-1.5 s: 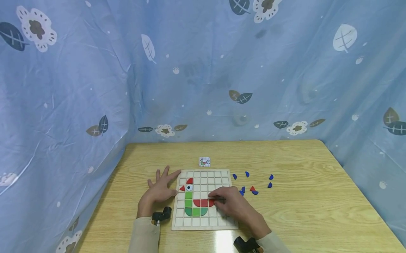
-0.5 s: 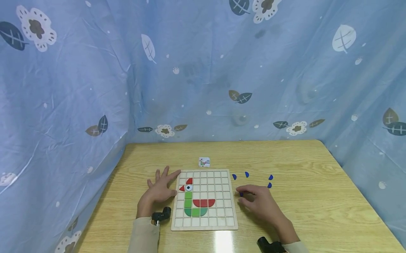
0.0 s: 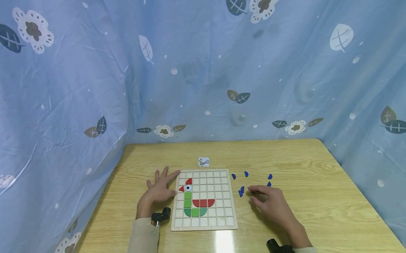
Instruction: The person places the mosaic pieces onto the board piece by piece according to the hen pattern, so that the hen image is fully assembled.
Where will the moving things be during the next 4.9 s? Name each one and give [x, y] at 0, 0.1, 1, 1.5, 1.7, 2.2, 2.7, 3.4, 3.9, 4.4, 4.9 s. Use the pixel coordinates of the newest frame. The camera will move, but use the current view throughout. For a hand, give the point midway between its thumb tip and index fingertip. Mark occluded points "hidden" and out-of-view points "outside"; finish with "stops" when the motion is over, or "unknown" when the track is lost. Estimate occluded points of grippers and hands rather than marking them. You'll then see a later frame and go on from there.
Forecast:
blue semicircle mosaic piece: hidden hidden [254, 198] [242, 196] [232, 194] [212, 196] stops
right hand: [251, 196] [252, 197] [254, 200] [242, 198] [232, 196] [212, 197] [208, 198] [210, 196] [239, 188] [250, 187] [249, 191]

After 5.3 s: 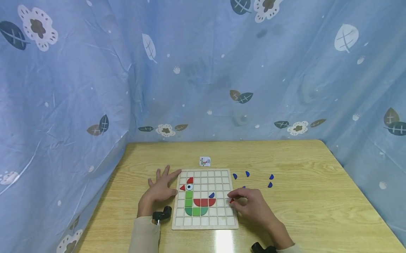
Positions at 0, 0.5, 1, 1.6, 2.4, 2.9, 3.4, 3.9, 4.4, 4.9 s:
red triangle mosaic piece: [232, 200] [200, 215] [196, 219] [195, 223] stops
blue semicircle mosaic piece: [244, 187] [244, 187] [244, 187] [244, 187] [244, 187] [244, 187] [249, 191] [253, 196] [257, 200] [252, 199]
right hand: [232, 202] [198, 219] [193, 223] [194, 227] [193, 229] [195, 226] [230, 197] [246, 199] [259, 202] [250, 199]

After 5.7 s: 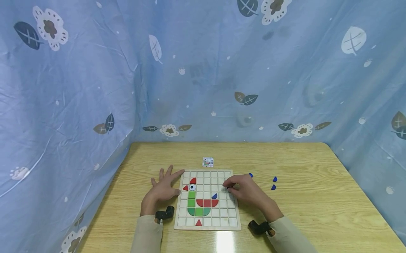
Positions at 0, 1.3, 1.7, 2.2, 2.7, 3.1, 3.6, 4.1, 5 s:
blue semicircle mosaic piece: hidden hidden hidden hidden [244, 194] [250, 200] [251, 199] [254, 205] [234, 195]
right hand: [227, 189] [220, 191] [222, 189] [227, 189] [244, 195] [249, 202] [248, 201] [254, 207] [234, 197]

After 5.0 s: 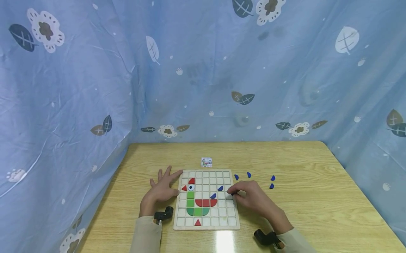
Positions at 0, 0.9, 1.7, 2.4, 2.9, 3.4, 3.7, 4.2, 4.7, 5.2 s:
blue semicircle mosaic piece: [233, 194] [221, 196] stops
blue semicircle mosaic piece: [272, 186] [272, 186] hidden hidden [277, 194] [275, 194] [262, 193] [233, 198] [221, 204] [221, 204]
right hand: [232, 196] [219, 199] [249, 187] [270, 186] [277, 195] [274, 195] [262, 194] [232, 200] [219, 208] [219, 209]

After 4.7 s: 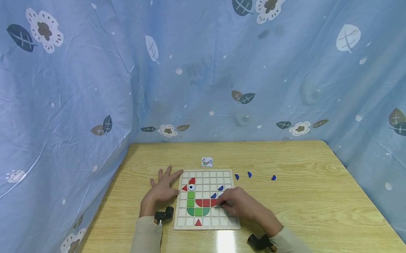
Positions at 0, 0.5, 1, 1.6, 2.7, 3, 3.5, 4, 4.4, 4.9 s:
blue semicircle mosaic piece: [274, 178] [274, 178] [274, 178] hidden [274, 183] [273, 184] [272, 184] [247, 186] [233, 186] [228, 187]
right hand: [220, 208] [219, 208] [223, 204] [253, 181] [276, 185] [274, 184] [272, 184] [248, 187] [233, 188] [226, 189]

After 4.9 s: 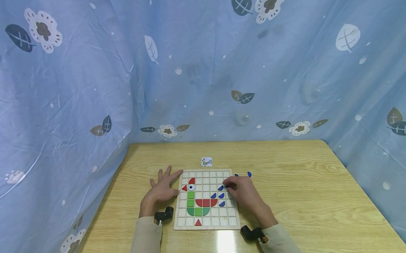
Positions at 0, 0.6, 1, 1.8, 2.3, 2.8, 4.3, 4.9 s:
blue semicircle mosaic piece: [249, 174] [249, 174] [249, 174] [256, 183] [253, 183] [237, 192] [229, 196] [229, 196]
right hand: [226, 189] [228, 187] [245, 175] [258, 185] [253, 185] [236, 194] [244, 182] [239, 181]

